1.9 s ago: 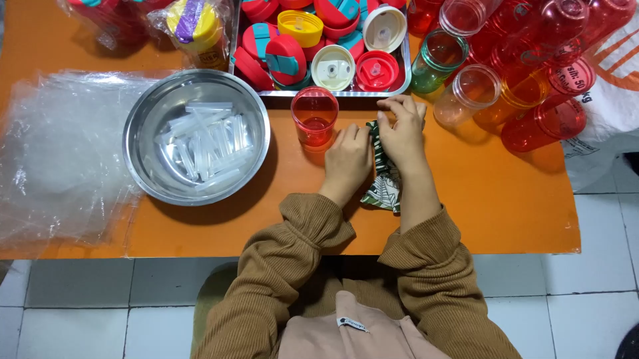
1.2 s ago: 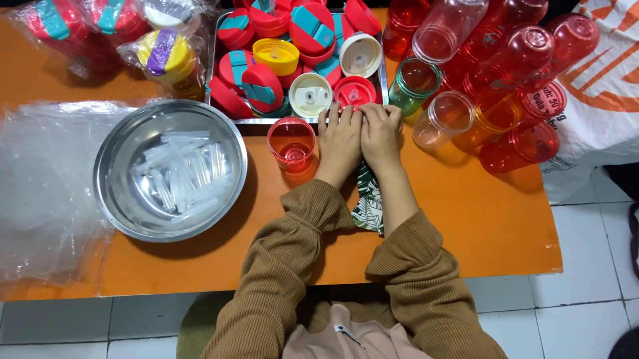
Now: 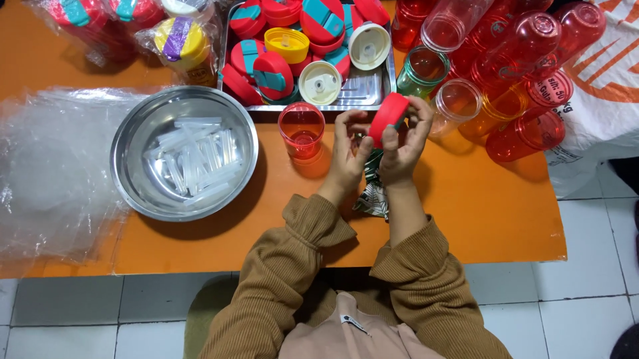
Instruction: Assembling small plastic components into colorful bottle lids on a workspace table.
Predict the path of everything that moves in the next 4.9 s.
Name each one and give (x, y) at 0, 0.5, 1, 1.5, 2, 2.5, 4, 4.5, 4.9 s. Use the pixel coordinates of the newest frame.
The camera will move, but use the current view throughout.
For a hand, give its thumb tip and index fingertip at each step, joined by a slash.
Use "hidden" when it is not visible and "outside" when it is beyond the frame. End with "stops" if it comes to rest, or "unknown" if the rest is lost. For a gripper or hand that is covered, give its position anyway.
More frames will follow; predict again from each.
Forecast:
red lid with teal flip tabs: (387, 120) (362, 139) (355, 137) (360, 139) (364, 126) (360, 132) (343, 129) (347, 132) (353, 136)
green and white leaf-patterned cloth: (372, 187) (372, 187) (374, 188) (376, 166) (345, 127) (353, 132) (354, 138) (354, 136) (361, 149)
left hand: (371, 138)/(362, 113) (341, 123)/(364, 115) (334, 122)/(351, 114) (340, 124)/(363, 117) (331, 122)/(353, 118) (336, 124)/(367, 117) (309, 117)/(345, 104) (319, 129)/(338, 101) (327, 130)/(350, 104)
right hand: (391, 128)/(416, 97) (403, 128)/(401, 109) (370, 149)/(378, 136) (379, 122)/(385, 106) (338, 161)/(333, 142) (344, 167)/(339, 150) (346, 170)/(343, 150) (355, 157)/(349, 147) (365, 150)/(367, 144)

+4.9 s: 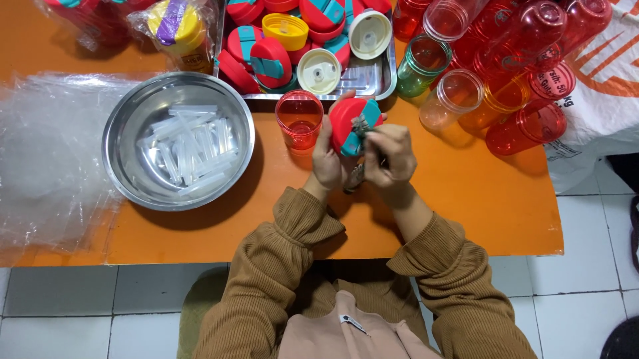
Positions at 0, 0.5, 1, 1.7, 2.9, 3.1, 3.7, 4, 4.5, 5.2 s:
red lid with teal flip tabs: (354, 126) (353, 131) (351, 136) (339, 135) (338, 135) (345, 141) (358, 133) (339, 133) (336, 134) (343, 138)
green and white leaf-patterned cloth: (361, 140) (361, 176) (362, 152) (357, 152) (347, 155) (366, 139) (350, 155) (351, 155) (359, 145) (361, 155)
left hand: (327, 120)/(352, 93) (331, 117)/(355, 98) (325, 122)/(353, 101) (305, 124)/(341, 100) (303, 140)/(334, 105) (319, 139)/(352, 109) (329, 130)/(357, 108) (303, 132)/(333, 102) (299, 129)/(336, 98) (309, 130)/(346, 102)
right hand: (366, 141)/(368, 134) (363, 141)/(363, 107) (368, 142)/(363, 111) (366, 143)/(359, 115) (356, 163)/(349, 145) (370, 145)/(362, 123) (349, 170)/(340, 151) (351, 170)/(342, 151) (365, 152)/(359, 128) (377, 141)/(373, 118)

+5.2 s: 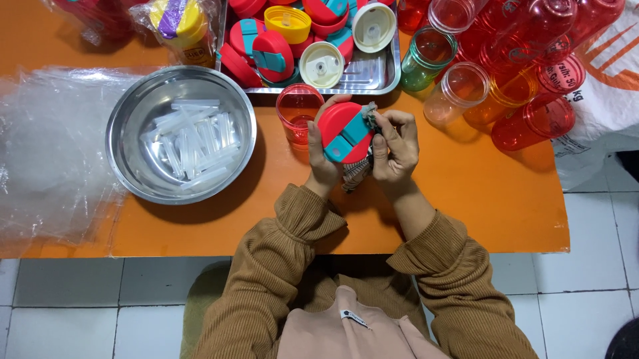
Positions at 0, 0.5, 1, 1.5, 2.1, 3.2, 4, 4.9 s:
red lid with teal flip tabs: (345, 133) (356, 136) (337, 123) (350, 115) (342, 122) (351, 133) (345, 129) (330, 125)
green and white leaf-patterned cloth: (363, 150) (375, 127) (361, 142) (360, 142) (353, 139) (369, 133) (352, 142) (355, 147)
left hand: (311, 125)/(348, 96) (342, 129)/(368, 103) (299, 120)/(326, 87) (330, 128)/(328, 94) (342, 130)/(326, 101) (346, 142)/(345, 104) (327, 131)/(339, 103) (315, 138)/(309, 104)
right hand: (379, 136)/(375, 113) (368, 142)/(362, 117) (362, 144)/(357, 130) (350, 151)/(357, 126) (350, 159)/(353, 125) (377, 135)/(373, 121) (360, 147)/(356, 146) (346, 156)/(350, 136)

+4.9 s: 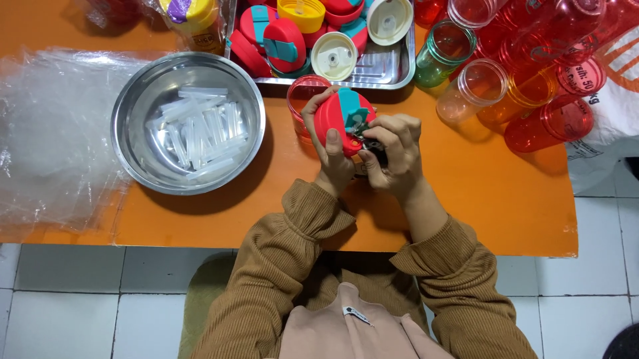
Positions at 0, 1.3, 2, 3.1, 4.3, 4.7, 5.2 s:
red lid with teal flip tabs: (344, 121) (348, 124) (351, 125) (355, 131) (348, 121) (352, 124) (362, 124)
green and white leaf-patterned cloth: (369, 145) (360, 142) (357, 140) (384, 135) (362, 136) (374, 160) (368, 179)
left hand: (330, 133)/(323, 97) (335, 135)/(338, 99) (332, 130)/(335, 101) (336, 133)/(343, 102) (345, 133)/(334, 101) (325, 128)/(330, 99) (337, 128)/(355, 94)
right hand: (360, 154)/(365, 132) (359, 158)/(355, 140) (361, 156)/(360, 134) (387, 143)/(395, 132) (358, 153)/(357, 118) (395, 138)/(382, 138) (386, 152)/(376, 133)

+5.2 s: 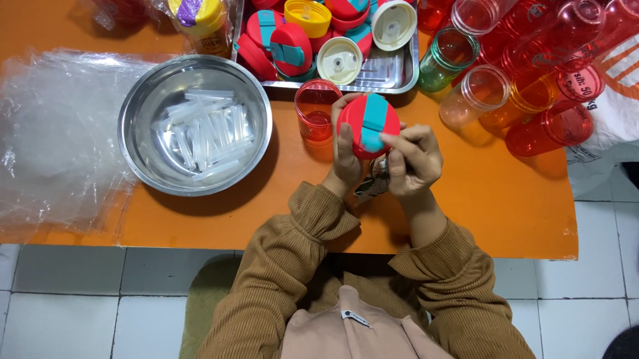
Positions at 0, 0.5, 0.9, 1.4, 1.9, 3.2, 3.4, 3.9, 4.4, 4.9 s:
red lid with teal flip tabs: (368, 126) (377, 120) (382, 122) (376, 119) (380, 119) (360, 113) (363, 117) (364, 104) (365, 115) (363, 118)
green and white leaf-patterned cloth: (374, 179) (371, 179) (370, 174) (399, 158) (388, 155) (351, 131) (377, 128) (379, 141) (374, 157) (372, 159)
left hand: (345, 129)/(361, 96) (393, 132)/(389, 104) (393, 132)/(387, 101) (358, 115)/(375, 89) (338, 108)/(377, 79) (306, 95)/(371, 82) (320, 109)/(373, 86) (332, 120)/(340, 76) (361, 117)/(361, 75) (363, 112)/(367, 91)
right hand: (392, 153)/(383, 134) (376, 145)/(385, 130) (383, 153)/(387, 129) (407, 161)/(424, 138) (402, 135)/(392, 123) (356, 161)/(349, 141) (368, 151)/(373, 128) (379, 144)/(371, 134) (366, 155)/(373, 122) (364, 152)/(366, 124)

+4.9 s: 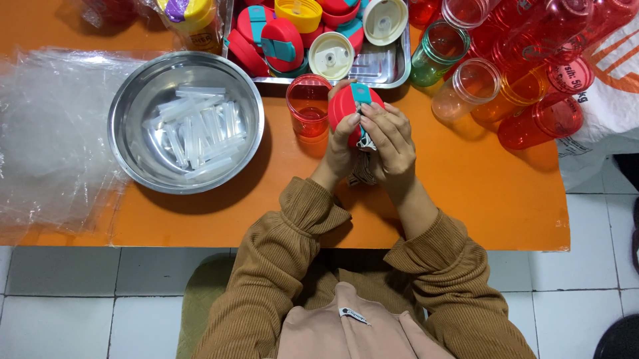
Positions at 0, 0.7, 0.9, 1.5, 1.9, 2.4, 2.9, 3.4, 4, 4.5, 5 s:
red lid with teal flip tabs: (356, 113) (374, 122) (375, 121) (365, 118) (363, 117) (364, 117) (366, 118) (365, 122) (368, 123) (365, 122) (362, 120)
green and white leaf-patterned cloth: (365, 155) (385, 166) (388, 163) (382, 146) (365, 151) (370, 152) (372, 155) (374, 151) (385, 146) (385, 142) (374, 148)
left hand: (356, 107)/(360, 86) (377, 129)/(378, 83) (377, 125)/(381, 82) (361, 106)/(368, 86) (360, 106)/(361, 83) (363, 106)/(363, 82) (349, 106)/(368, 95) (346, 116)/(361, 90) (348, 125)/(356, 88) (353, 127)/(359, 98) (345, 118)/(354, 89)
right hand: (358, 148)/(360, 119) (417, 127)/(400, 108) (422, 115)/(412, 101) (381, 150)/(391, 142) (361, 150)/(362, 134) (357, 152)/(369, 131) (361, 153)/(369, 140) (367, 155)/(369, 134) (382, 145)/(392, 143) (385, 138)/(395, 140) (374, 146)/(365, 127)

